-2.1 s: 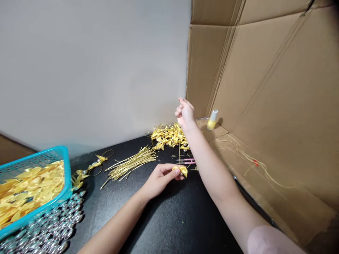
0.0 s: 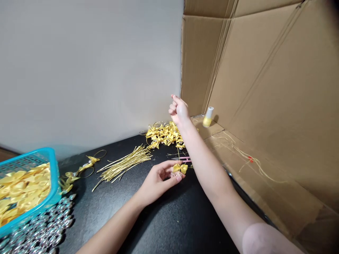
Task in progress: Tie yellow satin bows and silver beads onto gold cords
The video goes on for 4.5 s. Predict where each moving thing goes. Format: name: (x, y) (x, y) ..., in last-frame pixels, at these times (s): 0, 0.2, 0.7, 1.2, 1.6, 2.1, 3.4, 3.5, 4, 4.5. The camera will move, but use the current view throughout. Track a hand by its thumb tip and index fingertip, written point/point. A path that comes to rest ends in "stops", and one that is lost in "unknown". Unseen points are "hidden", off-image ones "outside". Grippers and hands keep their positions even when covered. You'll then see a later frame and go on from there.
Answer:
yellow satin bow with silver bead: (181, 169) (179, 170) (179, 174) (178, 174) (159, 184) (150, 207) (154, 214) (154, 214) (153, 219) (147, 208)
yellow thread with needle: (177, 145) (175, 145) (179, 147) (178, 147) (150, 160) (151, 195) (148, 199) stops
left hand: (182, 179)/(183, 166) (181, 174)/(182, 170) (181, 173)/(184, 177) (180, 171)/(181, 176) (161, 180)/(165, 187) (149, 205)/(158, 207) (150, 213)/(150, 220) (149, 213)/(150, 220) (149, 213)/(147, 222) (147, 211)/(144, 203)
right hand: (172, 95)/(173, 97) (170, 93)/(170, 95) (181, 94)/(181, 95) (177, 97)/(177, 98) (130, 126)/(135, 131) (148, 200)/(159, 190) (146, 203)/(161, 189) (146, 203)/(160, 190) (145, 206)/(160, 191) (148, 196)/(161, 187)

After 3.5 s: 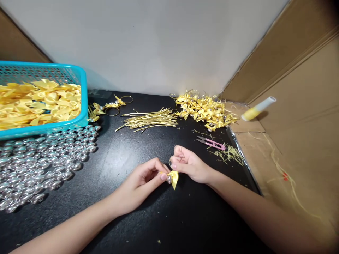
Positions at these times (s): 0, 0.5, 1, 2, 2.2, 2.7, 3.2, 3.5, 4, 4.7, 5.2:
yellow satin bow with silver bead: (172, 179) (170, 182) (165, 170) (168, 179) (169, 176) (167, 173) (163, 178) (162, 181) (161, 180) (155, 169) (148, 164)
yellow thread with needle: (171, 163) (171, 164) (170, 161) (172, 165) (172, 163) (172, 162) (181, 163) (182, 162) (180, 161) (200, 147) (208, 153)
left hand: (168, 176)/(166, 181) (167, 176)/(163, 182) (166, 173)/(163, 164) (170, 182)/(170, 174) (171, 180)/(172, 172) (169, 176)/(170, 171) (168, 179)/(166, 177) (168, 183)/(165, 179) (167, 175)/(163, 178) (160, 164)/(162, 157) (154, 156)/(155, 151)
right hand: (170, 166)/(182, 160) (169, 169)/(181, 160) (174, 161)/(183, 158) (172, 157)/(183, 155) (174, 155)/(185, 153) (175, 153)/(184, 151) (186, 140)/(201, 136) (190, 134)/(205, 133) (191, 141)/(204, 149) (260, 101)/(263, 114) (309, 104)/(314, 122)

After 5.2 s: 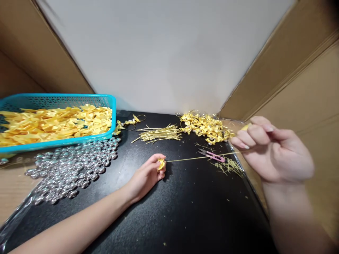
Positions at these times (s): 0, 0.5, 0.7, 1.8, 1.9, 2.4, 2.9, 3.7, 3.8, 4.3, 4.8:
yellow satin bow with silver bead: (162, 164) (160, 166) (159, 165) (178, 196) (181, 211) (182, 229) (183, 233) stops
yellow thread with needle: (204, 157) (215, 155) (216, 153) (208, 162) (200, 172) (174, 172) (179, 168) stops
gold cord: hidden hidden hidden hidden hidden hidden (163, 133) (163, 117) (155, 129) (180, 168) (182, 175)
left hand: (163, 163)/(164, 159) (168, 172)/(164, 162) (165, 165)/(166, 165) (181, 194)/(180, 201) (183, 206)/(181, 213) (179, 226)/(182, 208) (180, 228)/(184, 215) (156, 171)/(151, 154) (150, 157)/(142, 133) (186, 173)/(191, 183) (186, 180)/(194, 193)
right hand: (262, 124)/(269, 136) (284, 136)/(279, 131) (284, 127)/(280, 124) (241, 120)/(242, 118) (225, 119)/(226, 118) (169, 135)/(170, 136) (165, 135)/(164, 134) (161, 109)/(157, 113) (157, 124)/(157, 127) (206, 156)/(207, 151) (213, 155)/(211, 153)

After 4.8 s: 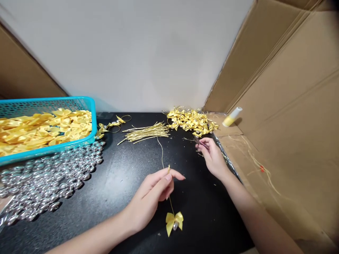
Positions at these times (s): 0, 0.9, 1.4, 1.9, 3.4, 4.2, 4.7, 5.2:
gold cord: (169, 169) (171, 171) (172, 171) (171, 171) (115, 133) (173, 203) (170, 189) (168, 187)
pink thread snips: (202, 144) (183, 171) (182, 172) (183, 172) (199, 148) (204, 151) stops
left hand: (173, 172)/(182, 183) (175, 174)/(175, 193) (175, 174)/(175, 192) (175, 174)/(176, 193) (119, 132)/(117, 153) (170, 208)/(170, 205) (165, 192)/(160, 201) (165, 193)/(164, 204)
right hand: (199, 147)/(197, 146) (181, 174)/(180, 174) (182, 173)/(181, 175) (181, 174)/(180, 175) (195, 151)/(197, 145) (174, 205)/(192, 215) (175, 191)/(173, 186) (177, 192)/(174, 194)

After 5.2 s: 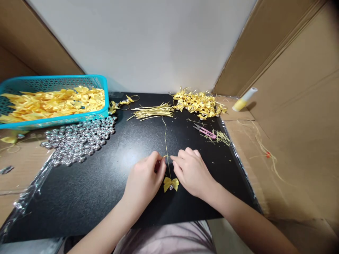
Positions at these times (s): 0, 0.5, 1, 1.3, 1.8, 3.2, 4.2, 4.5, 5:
gold cord: (166, 157) (168, 157) (168, 160) (168, 163) (170, 164) (173, 165) (168, 167) (170, 166) (171, 167)
left hand: (163, 160)/(161, 168) (163, 160)/(161, 162) (158, 163)/(158, 161) (159, 166)/(161, 163) (161, 167)/(164, 166) (169, 165)/(171, 168) stops
right hand: (175, 162)/(172, 164) (178, 156)/(172, 159) (177, 157)/(178, 158) (174, 157)/(180, 147) (172, 158)/(179, 148) (173, 159)/(179, 153) (172, 161)/(174, 160) (174, 162)/(173, 162) (174, 160)/(170, 163)

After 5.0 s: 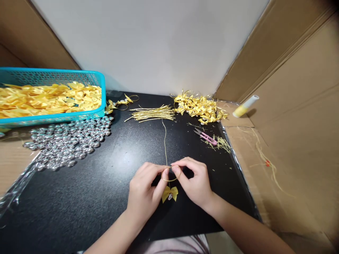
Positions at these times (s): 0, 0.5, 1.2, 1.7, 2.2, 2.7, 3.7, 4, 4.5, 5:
yellow satin bow with silver bead: (170, 194) (170, 194) (170, 194) (170, 194) (170, 194) (170, 194) (170, 188) (169, 167) (175, 156) (174, 157)
gold cord: (171, 175) (170, 175) (170, 176) (171, 173) (169, 176) (171, 174) (174, 169) (176, 170) (178, 163) (177, 166)
left hand: (167, 172)/(171, 174) (168, 172)/(171, 174) (167, 172)/(170, 173) (167, 172)/(170, 174) (167, 173)/(169, 175) (167, 173)/(169, 175) (169, 189)/(165, 194) (170, 168)/(168, 178) (174, 156)/(177, 160) (175, 158)/(177, 162)
right hand: (174, 168)/(171, 170) (174, 168)/(170, 172) (174, 171)/(173, 172) (173, 167)/(172, 168) (172, 170)/(170, 169) (173, 167)/(170, 173) (175, 163)/(173, 168) (176, 162)/(175, 167) (180, 157)/(178, 162) (180, 158)/(179, 163)

